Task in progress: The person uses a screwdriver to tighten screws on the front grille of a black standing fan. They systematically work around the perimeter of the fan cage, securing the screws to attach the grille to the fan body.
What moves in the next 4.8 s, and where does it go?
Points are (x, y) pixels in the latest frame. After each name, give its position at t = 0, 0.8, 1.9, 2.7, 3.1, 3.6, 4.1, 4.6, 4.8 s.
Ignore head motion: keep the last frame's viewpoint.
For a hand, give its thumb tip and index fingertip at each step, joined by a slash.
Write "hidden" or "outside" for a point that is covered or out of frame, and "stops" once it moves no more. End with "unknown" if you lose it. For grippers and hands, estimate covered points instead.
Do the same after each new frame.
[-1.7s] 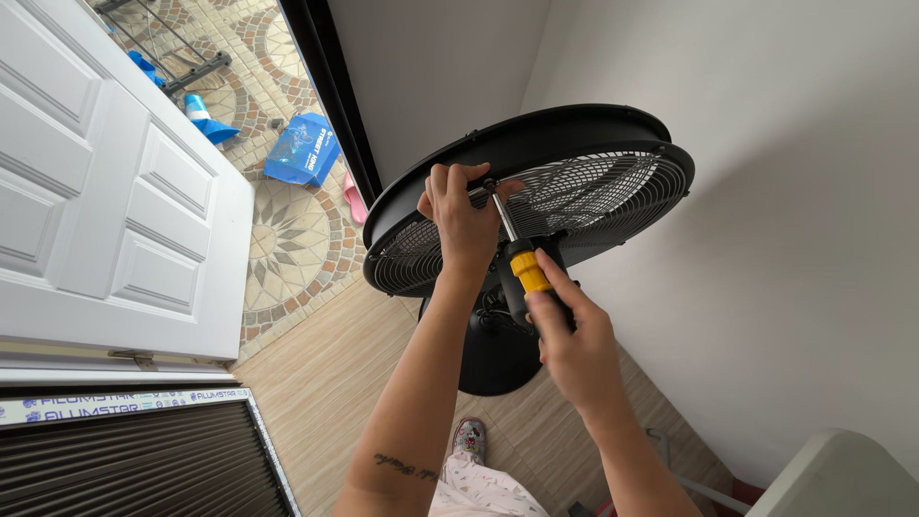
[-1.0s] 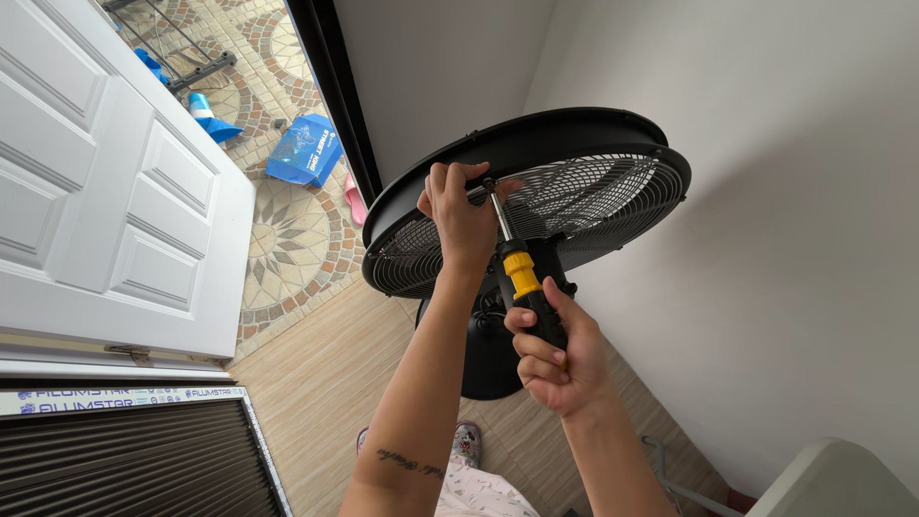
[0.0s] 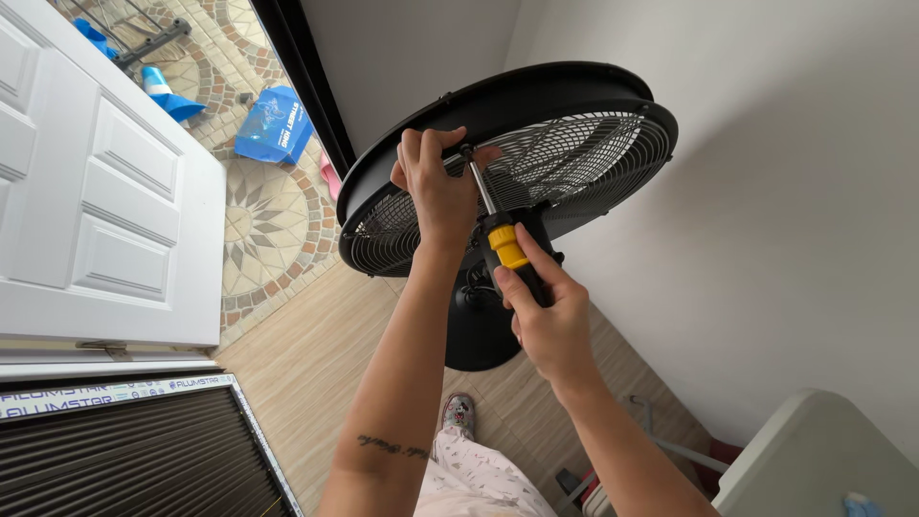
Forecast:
right hand: (501, 275)/(515, 231) (524, 274)/(512, 243) (524, 244)/(502, 220) (492, 274)/(505, 224) (524, 265)/(511, 213) (545, 258)/(500, 258) (532, 250)/(508, 226) stops

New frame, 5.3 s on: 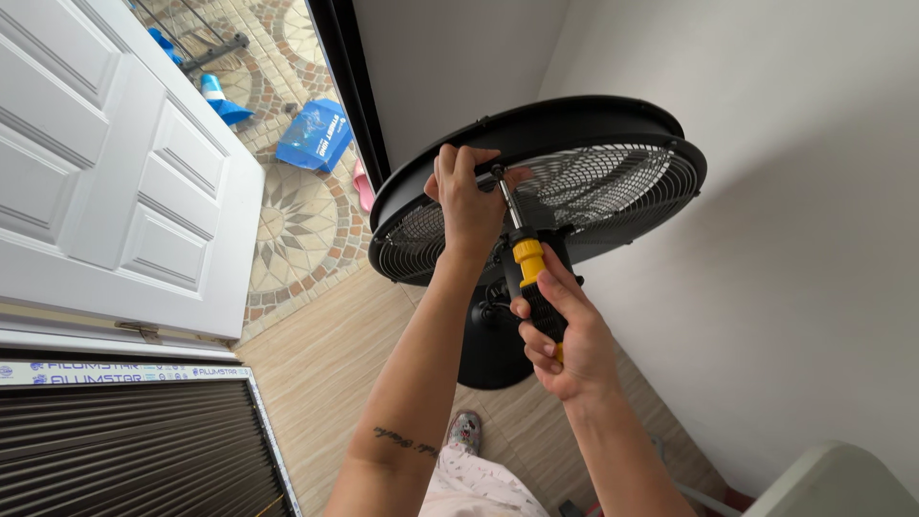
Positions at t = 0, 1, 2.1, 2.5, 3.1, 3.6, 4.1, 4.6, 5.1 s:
yellow and black screwdriver: (531, 263) (526, 264) (532, 261) (524, 266) (534, 264) (535, 261) (540, 261) (597, 257) (617, 262)
left hand: (530, 171)/(492, 158) (530, 170)/(492, 159) (532, 172)/(499, 158) (530, 173)/(502, 160) (524, 172)/(497, 158) (525, 171)/(498, 160) (525, 170)/(502, 157) (524, 176)/(513, 154) (516, 166)/(518, 154)
right hand: (548, 272)/(539, 244) (550, 298)/(539, 263) (564, 272)/(532, 276) (554, 277)/(533, 254) (528, 286)/(540, 247) (527, 284)/(540, 244) (527, 289)/(544, 244) (608, 272)/(606, 243) (631, 277)/(627, 250)

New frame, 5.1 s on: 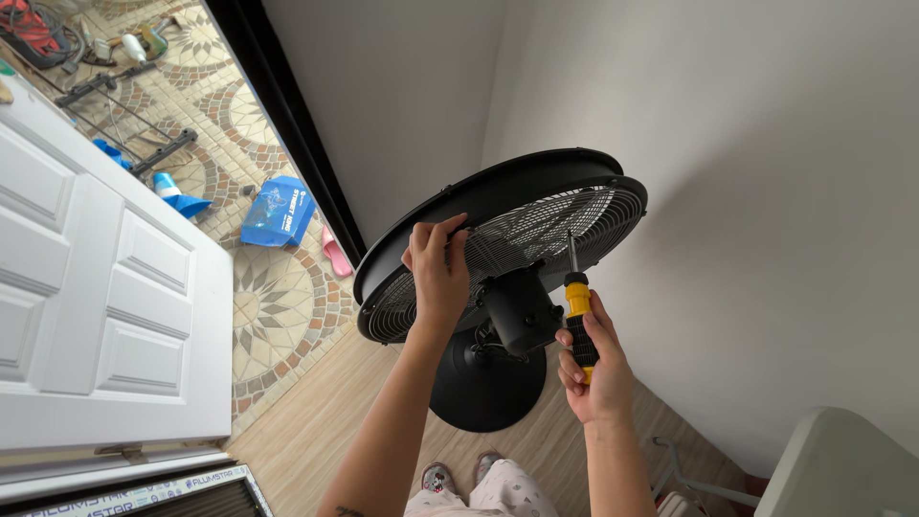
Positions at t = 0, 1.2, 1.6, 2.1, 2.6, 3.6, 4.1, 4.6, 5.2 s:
yellow and black screwdriver: (579, 302) (648, 281) (644, 279) (644, 279) (643, 272) (640, 269) (646, 267) (635, 267) (680, 290)
left hand: (464, 229)/(464, 217) (592, 219)/(584, 177) (593, 211)/(585, 179) (592, 210)/(586, 180) (591, 207)/(589, 177) (605, 191)/(578, 183) (603, 188)/(580, 180) (601, 188)/(578, 182) (606, 191)/(585, 178)
right hand: (593, 316)/(587, 288) (674, 298)/(649, 265) (671, 295)/(646, 262) (670, 296)/(643, 261) (676, 277)/(637, 279) (662, 276)/(637, 254) (641, 285)/(646, 244) (643, 313)/(624, 257) (678, 327)/(684, 274)

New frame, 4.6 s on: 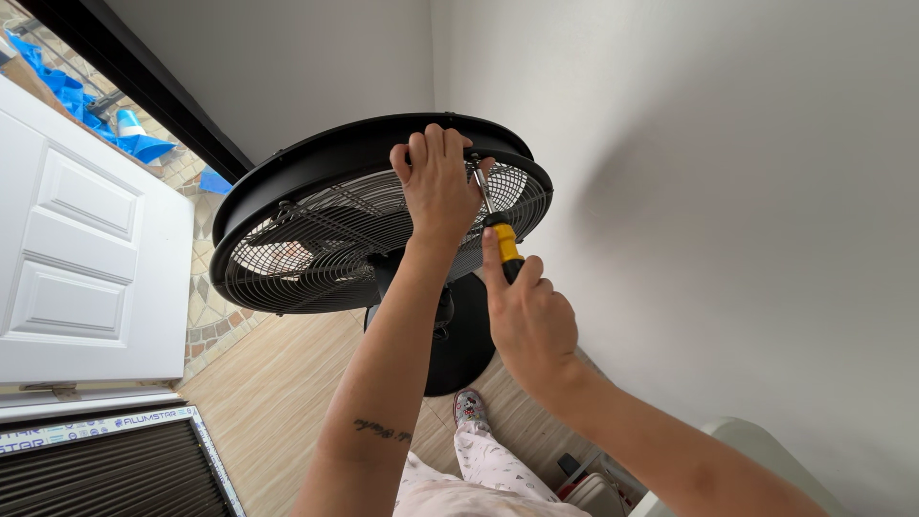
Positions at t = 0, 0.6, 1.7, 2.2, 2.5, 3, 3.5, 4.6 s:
yellow and black screwdriver: (504, 243) (549, 270) (580, 260) (570, 265) (575, 268) (574, 263) (567, 248) (570, 243)
left hand: (489, 157)/(462, 148) (488, 160)/(463, 144) (531, 210)/(550, 174) (532, 226)/(531, 217) (547, 222)/(550, 210) (546, 219)/(551, 208) (545, 213)/(544, 197) (529, 188)/(528, 183)
right hand: (512, 291)/(490, 232) (544, 308)/(555, 254) (591, 270)/(582, 248) (583, 278)/(574, 254) (588, 278)/(578, 255) (591, 272)/(577, 252) (583, 253)/(569, 237) (577, 252)/(573, 234)

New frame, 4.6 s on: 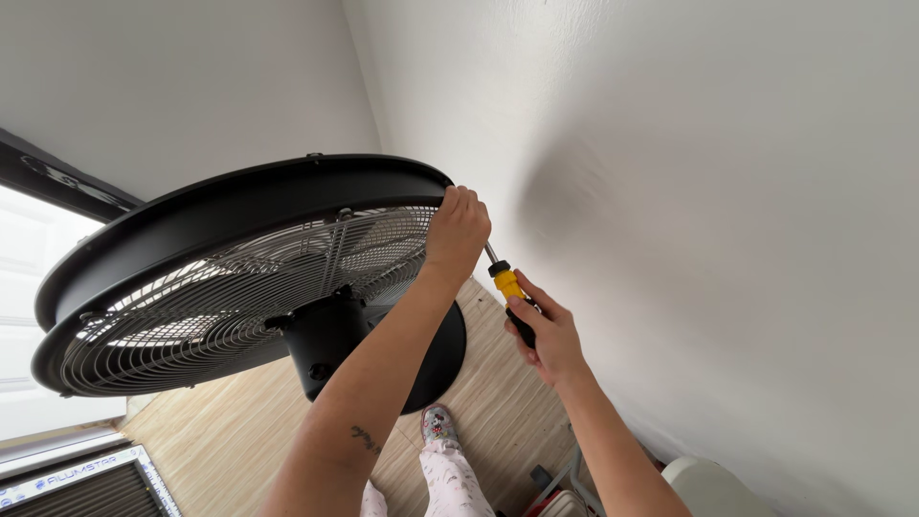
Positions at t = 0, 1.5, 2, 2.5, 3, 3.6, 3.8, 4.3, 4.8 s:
yellow and black screwdriver: (508, 286) (506, 279) (507, 279) (513, 281) (536, 281) (517, 285) (517, 282) (517, 284) (516, 295)
left hand: (467, 219)/(465, 213) (465, 218)/(463, 214) (464, 222)/(462, 219) (465, 220)/(467, 210) (446, 215)/(450, 202) (443, 217)/(443, 199) (441, 216)/(444, 198) (445, 218)/(447, 200) (458, 219)/(459, 212)
right hand: (513, 299)/(513, 273) (513, 277)/(503, 264) (506, 288)/(510, 261) (500, 299)/(524, 264) (566, 292)/(540, 290) (526, 292)/(518, 278) (517, 294)/(518, 274) (519, 294)/(519, 283) (533, 291)/(514, 303)

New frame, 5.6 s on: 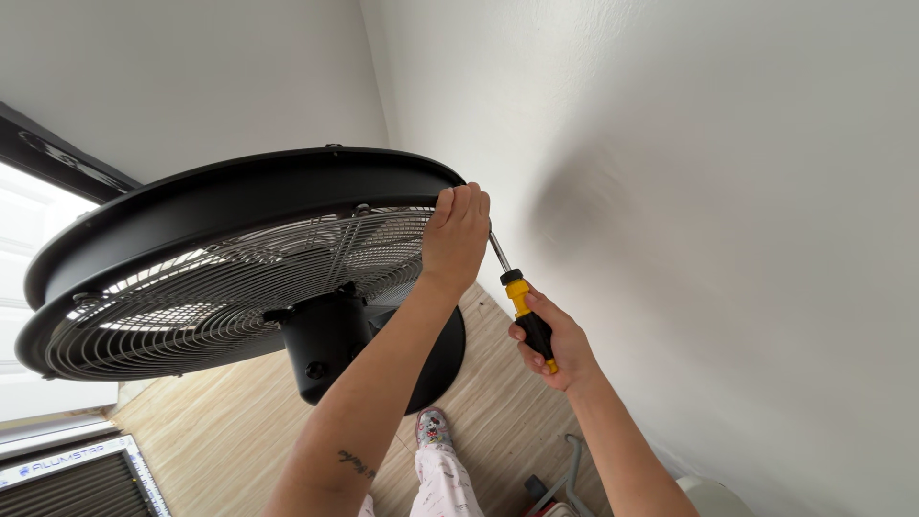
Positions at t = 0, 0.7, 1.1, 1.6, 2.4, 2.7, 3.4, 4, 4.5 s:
yellow and black screwdriver: (520, 296) (518, 295) (521, 298) (525, 297) (526, 300) (527, 300) (527, 291) (520, 286) (517, 269)
left hand: (468, 214)/(471, 206) (468, 215)/(470, 207) (470, 216)/(473, 206) (470, 222)/(475, 209) (474, 225)/(481, 209) (499, 269)/(506, 245) (504, 262)/(508, 254) (511, 253)/(514, 252) (504, 251)/(509, 248)
right hand: (532, 292)/(512, 283) (525, 296)/(517, 277) (534, 298)/(519, 284) (536, 303)/(519, 293) (539, 307)/(523, 309) (542, 306)/(521, 306) (547, 285)/(522, 299) (531, 281)/(520, 303) (523, 260)/(522, 286)

